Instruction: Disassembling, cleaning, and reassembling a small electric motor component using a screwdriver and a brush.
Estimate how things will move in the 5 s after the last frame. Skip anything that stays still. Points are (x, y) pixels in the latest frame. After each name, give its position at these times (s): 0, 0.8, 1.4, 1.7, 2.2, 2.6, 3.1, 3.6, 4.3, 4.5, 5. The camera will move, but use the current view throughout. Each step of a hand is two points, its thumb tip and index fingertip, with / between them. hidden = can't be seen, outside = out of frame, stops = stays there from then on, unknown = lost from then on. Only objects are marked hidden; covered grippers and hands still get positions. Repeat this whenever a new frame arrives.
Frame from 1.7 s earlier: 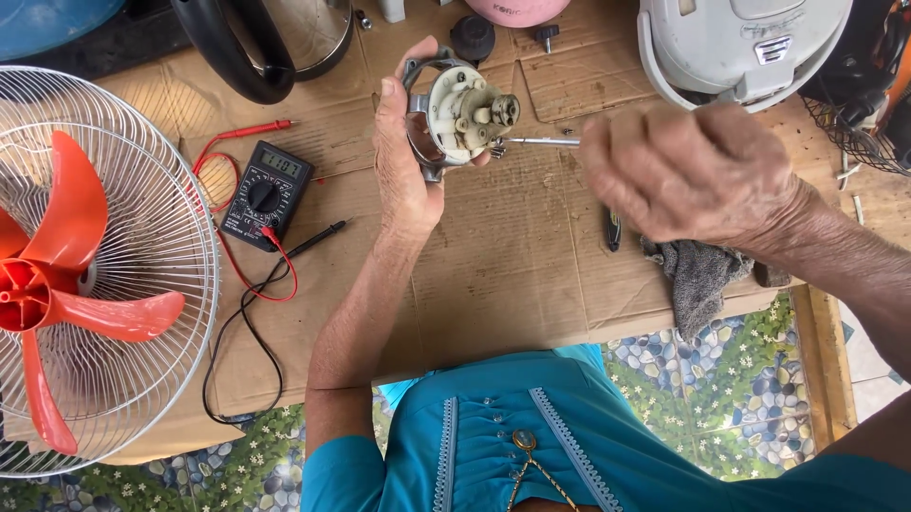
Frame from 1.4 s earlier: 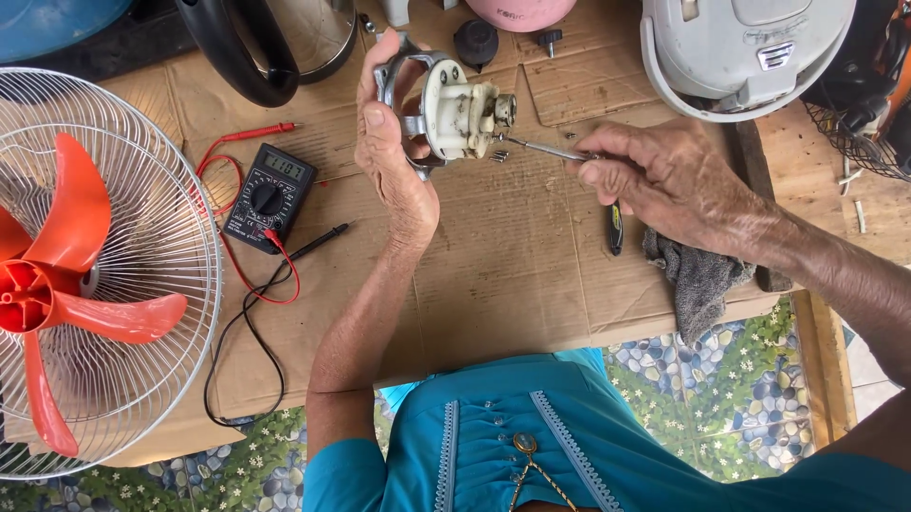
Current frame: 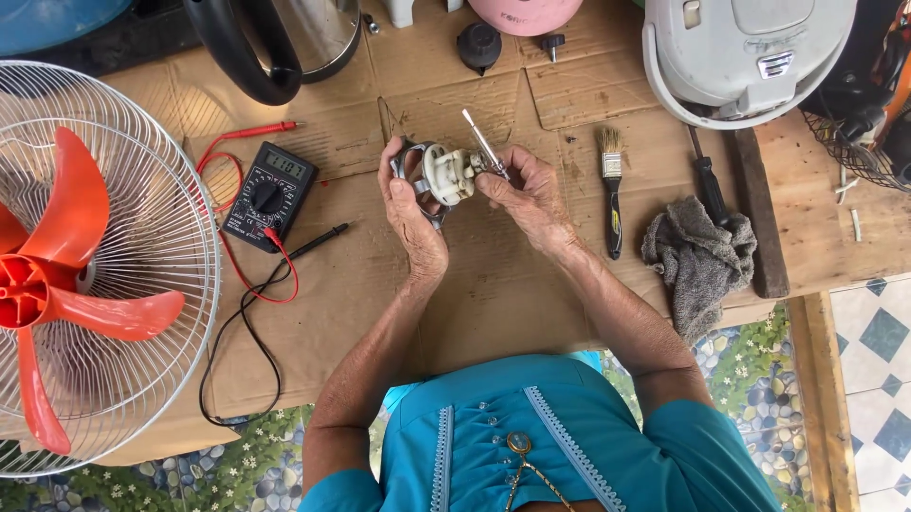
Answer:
clear-handled screwdriver: (485, 146) (498, 156) (503, 155) (508, 155) (521, 157) (513, 158) (542, 140) (532, 140) (534, 143) (542, 140) (544, 138)
left hand: (392, 181)/(390, 145) (407, 188)/(394, 148) (410, 190)/(399, 147) (408, 190)/(398, 148) (376, 168)/(402, 132) (382, 167)/(420, 137) stops
right hand: (477, 175)/(487, 179) (486, 177)/(493, 178) (487, 182)/(492, 181) (491, 180)/(498, 180) (521, 162)/(527, 156) (516, 156)/(525, 159) (555, 142)/(552, 133) (552, 147)/(552, 135) (554, 146)/(557, 134) (554, 145)/(560, 132) (549, 151)/(554, 138)

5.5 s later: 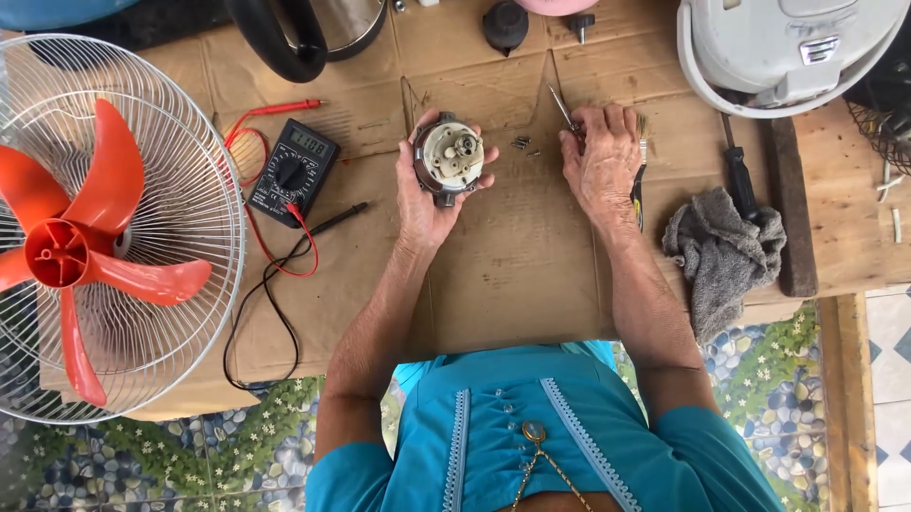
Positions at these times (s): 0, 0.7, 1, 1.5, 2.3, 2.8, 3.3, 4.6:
motor housing with white plastic gearbox: (450, 156) (448, 156) (449, 155) (450, 156) (442, 150) (445, 143) (458, 156) (515, 163)
clear-handled screwdriver: (564, 112) (573, 119) (565, 122) (586, 114) stops
small metal screw: (537, 152) (537, 152) (537, 152) (536, 152) (571, 133) (597, 120) stops
left hand: (401, 139)/(433, 112) (400, 140)/(432, 112) (402, 142)/(437, 114) (404, 142)/(436, 113) (388, 136)/(432, 109) (392, 137)/(426, 106) (408, 156)/(423, 110) (406, 164)/(448, 122)
right hand: (565, 135)/(576, 117) (564, 137)/(576, 119) (588, 131)/(578, 121) (546, 151)/(546, 140) (595, 121)/(597, 107) (622, 196)/(648, 170) (498, 195)/(531, 119) (551, 132)/(525, 138)

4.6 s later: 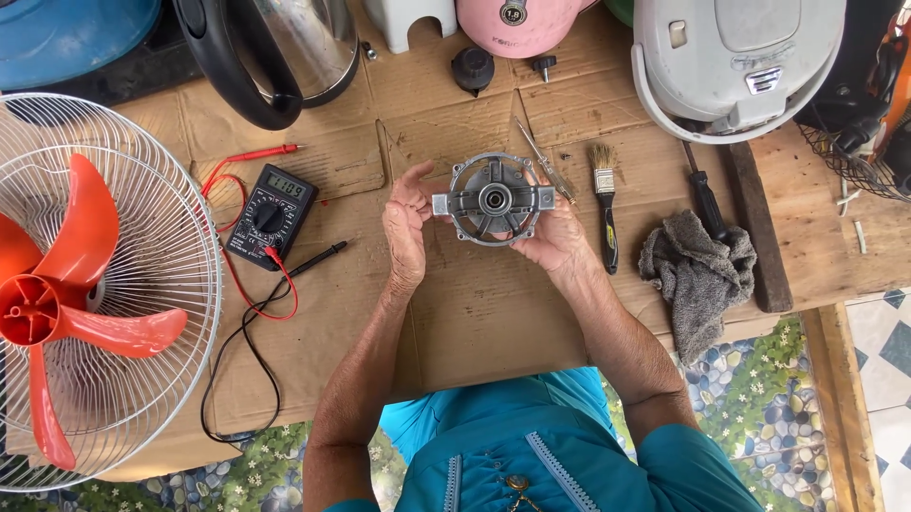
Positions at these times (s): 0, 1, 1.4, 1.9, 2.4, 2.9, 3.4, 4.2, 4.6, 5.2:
motor housing with white plastic gearbox: (494, 199) (458, 205) (434, 197) (428, 202) (429, 203) (454, 219) (453, 220) (455, 214) stops
black-handled paintbrush: (605, 205) (605, 205) (607, 194) (628, 198) (621, 186) (500, 196) (505, 205) (544, 163) (516, 200) (513, 200)
left hand: (387, 206)/(427, 163) (414, 197)/(427, 153) (381, 182)/(403, 141) (372, 181)/(417, 146) (376, 180)/(420, 148) (401, 192)/(446, 157) (396, 190)/(443, 154) (404, 188)/(448, 158) (401, 189)/(442, 156) (408, 186)/(447, 160)
right hand: (526, 169)/(502, 175) (473, 236)/(502, 164) (602, 211)/(626, 204) (625, 230)/(639, 205) (617, 231)/(614, 194) (492, 186)/(483, 188) (502, 186)/(503, 204) (526, 147)/(535, 174) (501, 183)/(510, 201) (494, 192)/(496, 203)

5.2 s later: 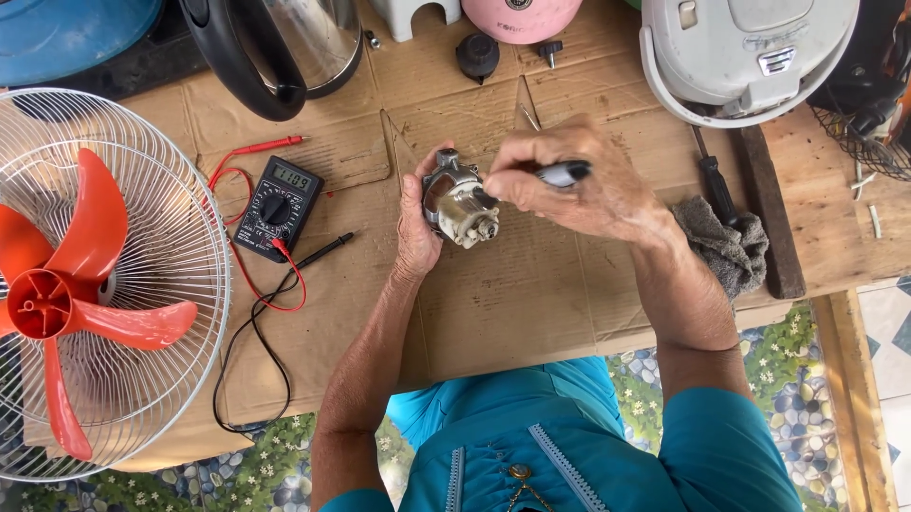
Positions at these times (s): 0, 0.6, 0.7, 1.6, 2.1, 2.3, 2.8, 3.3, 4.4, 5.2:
motor housing with white plastic gearbox: (460, 202) (472, 209) (470, 209) (447, 201) (431, 195) (431, 196) (433, 190) (439, 192) (452, 203) (440, 196)
black-handled paintbrush: (515, 185) (510, 150) (514, 147) (547, 160) (542, 186) (500, 195) (501, 253) (498, 263) (552, 194) (543, 188)
left hand: (410, 176)/(449, 148) (423, 182)/(453, 156) (422, 181)/(462, 152) (396, 172)/(442, 143) (378, 166)/(423, 145) (380, 166)/(425, 146) (380, 168)/(426, 140) (384, 171)/(428, 141) (406, 175)/(450, 146) (388, 172)/(438, 144)
right hand: (496, 178)/(498, 189) (497, 135)/(505, 151) (500, 130)/(515, 150) (531, 150)/(545, 167) (520, 186)/(526, 198) (493, 197)/(497, 205) (496, 243)/(499, 254) (501, 253)/(502, 267) (537, 185)/(543, 205) (537, 196)/(532, 202)

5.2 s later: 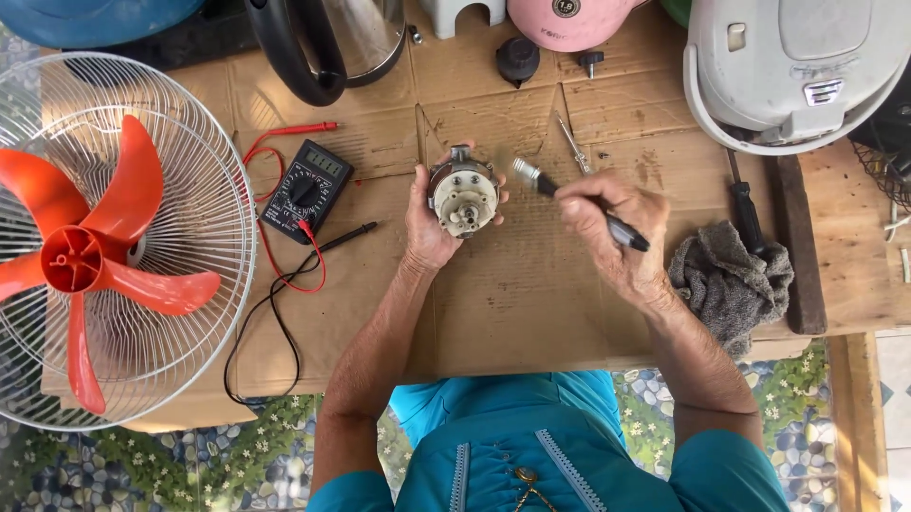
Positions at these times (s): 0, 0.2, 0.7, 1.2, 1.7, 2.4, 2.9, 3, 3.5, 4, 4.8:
motor housing with white plastic gearbox: (464, 195) (457, 189) (467, 188) (470, 190) (479, 192) (492, 214) (500, 219) (494, 212) (492, 221) (492, 227) (484, 229)
black-handled paintbrush: (569, 198) (534, 253) (564, 236) (567, 231) (542, 287) (538, 236) (565, 221) (524, 259) (546, 229) (566, 208) (537, 225)
left hand: (416, 166)/(468, 143) (411, 161)/(455, 139) (417, 166)/(451, 140) (417, 170)/(448, 147) (433, 178)/(452, 140) (469, 188)/(489, 147) (468, 189)/(492, 150) (463, 189)/(492, 150) (457, 186)/(491, 150) (460, 192)/(496, 156) (454, 194)/(498, 165)
right hand: (562, 205)/(556, 210) (529, 254)/(530, 254) (556, 228)/(558, 234) (554, 233)/(555, 236) (514, 275)/(526, 278) (537, 232)/(543, 241) (549, 221)/(553, 226) (519, 252)/(525, 261) (524, 234)/(530, 247) (551, 196)/(559, 208) (523, 227)/(534, 231)

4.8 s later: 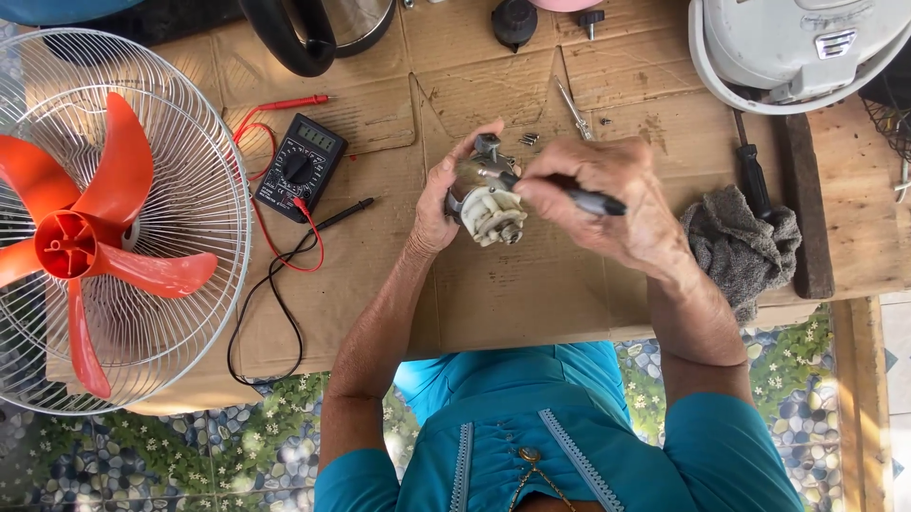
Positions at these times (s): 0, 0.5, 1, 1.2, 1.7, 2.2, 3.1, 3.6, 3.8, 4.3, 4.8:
motor housing with white plastic gearbox: (485, 198) (487, 196) (491, 195) (485, 197) (475, 189) (453, 172) (453, 164) (455, 161) (451, 163) (458, 167) (454, 170)
black-handled paintbrush: (541, 188) (543, 220) (525, 240) (561, 200) (587, 206) (537, 258) (501, 271) (537, 235) (539, 228) (534, 235) (589, 218)
left hand: (454, 161)/(499, 131) (455, 160)/(501, 130) (462, 159)/(505, 132) (449, 156)/(502, 128) (431, 149)/(488, 119) (405, 143)/(463, 107) (402, 138)/(449, 105) stops
right hand: (527, 190)/(538, 195) (535, 218)/(539, 223) (511, 247)/(526, 249) (543, 208)/(555, 216) (576, 206)/(571, 209) (531, 250)/(534, 252) (503, 272)/(506, 272) (495, 284)/(495, 276) (473, 295)/(479, 287) (532, 251)/(536, 235) (585, 215)/(584, 222)

